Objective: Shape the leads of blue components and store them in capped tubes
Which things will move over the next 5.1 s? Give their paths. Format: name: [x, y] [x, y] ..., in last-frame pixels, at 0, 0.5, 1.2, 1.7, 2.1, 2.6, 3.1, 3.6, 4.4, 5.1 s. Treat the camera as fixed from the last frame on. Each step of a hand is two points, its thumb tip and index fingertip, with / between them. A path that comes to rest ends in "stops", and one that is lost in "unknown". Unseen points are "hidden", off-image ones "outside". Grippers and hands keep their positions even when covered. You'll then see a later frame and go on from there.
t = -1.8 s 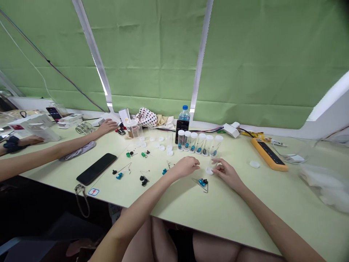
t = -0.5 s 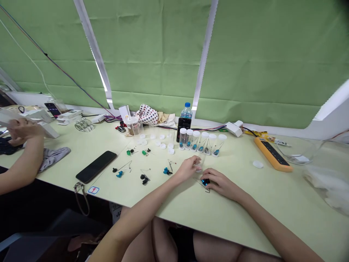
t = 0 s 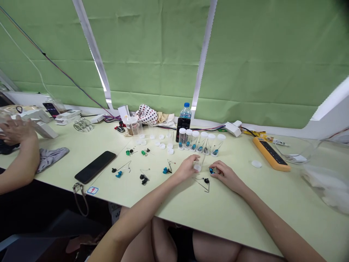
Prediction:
black plastic component: [206, 180] [206, 180] [206, 180] [219, 180] stops
thin metal lead with dark tip: [201, 183] [201, 183] [201, 183] [201, 183] [202, 182] [208, 165] [223, 158] [216, 162] [220, 166] [219, 172]
left hand: [199, 173]/[201, 159] [202, 168]/[199, 154] [203, 170]/[204, 171] [198, 178]/[196, 180] [196, 175]/[196, 177] [206, 171]/[206, 171] [209, 174]/[208, 171] [213, 176]/[212, 174] [212, 171]/[212, 168] [214, 173]/[218, 174]
right hand: [213, 173]/[210, 169] [218, 167]/[212, 167] [209, 180]/[206, 181] [218, 179]/[219, 181] [218, 175]/[216, 176] [223, 169]/[212, 168] [229, 160]/[224, 160] [223, 163]/[219, 165] [228, 165]/[223, 166] [227, 170]/[221, 171]

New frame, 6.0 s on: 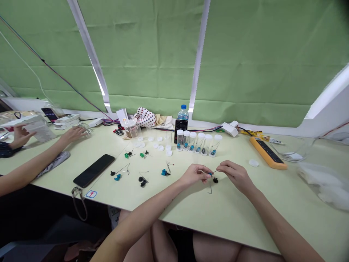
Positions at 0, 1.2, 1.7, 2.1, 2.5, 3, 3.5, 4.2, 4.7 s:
thin metal lead with dark tip: [214, 172] [212, 172] [211, 171] [209, 165] [206, 165] stops
L-shaped metal lead: [211, 188] [211, 188] [211, 188] [211, 188] [211, 188] [209, 187] [211, 180] [215, 175] [214, 175]
left hand: [212, 176]/[214, 175] [212, 178]/[212, 176] [212, 182]/[210, 175] [211, 175]/[212, 169] [212, 179]/[212, 175] [211, 180]/[208, 178] [208, 179]/[206, 175] [204, 178]/[204, 177] [210, 178]/[204, 176]
right hand: [222, 170]/[217, 172] [218, 172]/[214, 169] [217, 171]/[215, 164] [220, 168]/[217, 170] [213, 188]/[213, 190] [211, 185]/[211, 190] [215, 179]/[215, 183] [217, 173]/[218, 177] [216, 174]/[216, 180]

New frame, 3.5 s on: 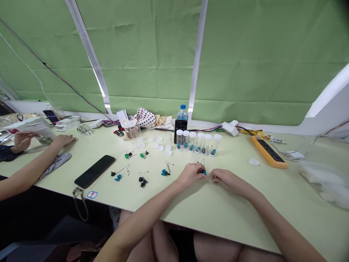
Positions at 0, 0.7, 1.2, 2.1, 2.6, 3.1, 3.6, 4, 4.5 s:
L-shaped metal lead: [210, 180] [215, 175] [214, 175] [212, 175] [211, 177] [213, 177] [212, 175] [212, 171] [215, 170]
left hand: [208, 179]/[206, 175] [204, 178]/[204, 177] [209, 178]/[204, 176] [211, 175]/[213, 178] [213, 179]/[211, 183] [215, 180]/[211, 183] [213, 176]/[212, 179] [210, 174]/[209, 178] [199, 190]/[195, 185]
right hand: [215, 178]/[215, 183] [217, 173]/[218, 177] [216, 174]/[216, 179] [216, 175]/[211, 176] [212, 176]/[215, 178] [214, 177]/[218, 179] [213, 176]/[215, 181] [213, 174]/[216, 176] [216, 171]/[219, 173]

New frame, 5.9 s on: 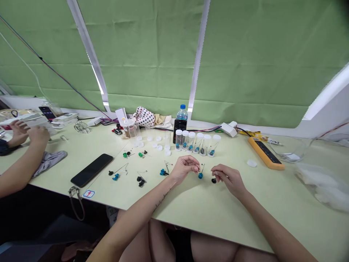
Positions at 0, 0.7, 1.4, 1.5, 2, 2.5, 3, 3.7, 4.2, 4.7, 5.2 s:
L-shaped metal lead: [212, 171] [205, 173] [199, 168] [200, 168] [201, 171] stops
right hand: [218, 171]/[212, 172] [206, 174]/[207, 177] [206, 173]/[200, 172] [205, 173]/[200, 173] [204, 175]/[200, 176] [205, 174]/[200, 176] [205, 174]/[200, 176] [202, 175]/[202, 176] [203, 175]/[201, 175] stops

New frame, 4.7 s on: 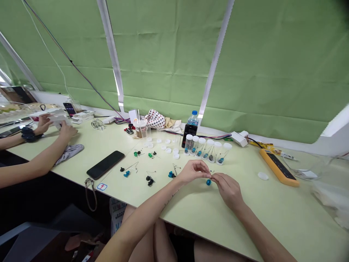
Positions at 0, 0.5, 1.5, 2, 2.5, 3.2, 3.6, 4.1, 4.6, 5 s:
blue plastic component: [208, 182] [208, 182] [208, 182] [210, 183] [210, 184] [211, 186] [206, 171] [207, 172] stops
thin metal lead with dark tip: [212, 174] [212, 174] [212, 174] [212, 175] [212, 176] [213, 178] [206, 164] [207, 165] [208, 166] [209, 167]
left hand: [211, 178]/[208, 173] [210, 177]/[207, 172] [202, 173]/[201, 174] [210, 185]/[209, 181] [209, 186]/[213, 178] [211, 190]/[215, 186] [206, 175]/[211, 170] [208, 177]/[210, 171] [209, 179]/[211, 174] [208, 179]/[212, 174]
right hand: [215, 180]/[211, 178] [214, 181]/[212, 179] [222, 176]/[219, 175] [222, 177]/[220, 176] [219, 179]/[217, 178] [220, 180]/[217, 179] [218, 180]/[215, 180] [217, 181]/[213, 181] stops

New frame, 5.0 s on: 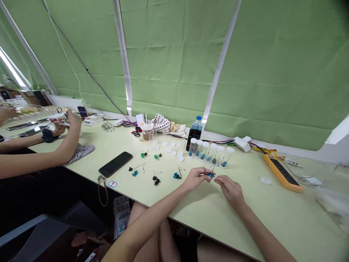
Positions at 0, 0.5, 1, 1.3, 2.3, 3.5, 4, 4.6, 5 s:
blue plastic component: [211, 175] [211, 175] [211, 175] [210, 179] [208, 174] [208, 176] [208, 178] [204, 173] [204, 177]
thin metal lead with dark tip: [213, 168] [213, 169] [212, 168] [210, 168] [210, 168] [210, 169] [207, 168] [204, 167] [205, 170]
left hand: [212, 179]/[215, 175] [213, 179]/[216, 176] [212, 178]/[215, 175] [212, 177]/[214, 176] [210, 177]/[212, 173] [209, 178]/[211, 175] [209, 179]/[211, 179] stops
right hand: [219, 182]/[215, 182] [219, 181]/[215, 182] [219, 181]/[215, 181] [219, 181]/[215, 181] [213, 179]/[211, 181] [213, 178]/[211, 182] [213, 179]/[212, 182] [216, 179]/[212, 176] [216, 187]/[210, 184]

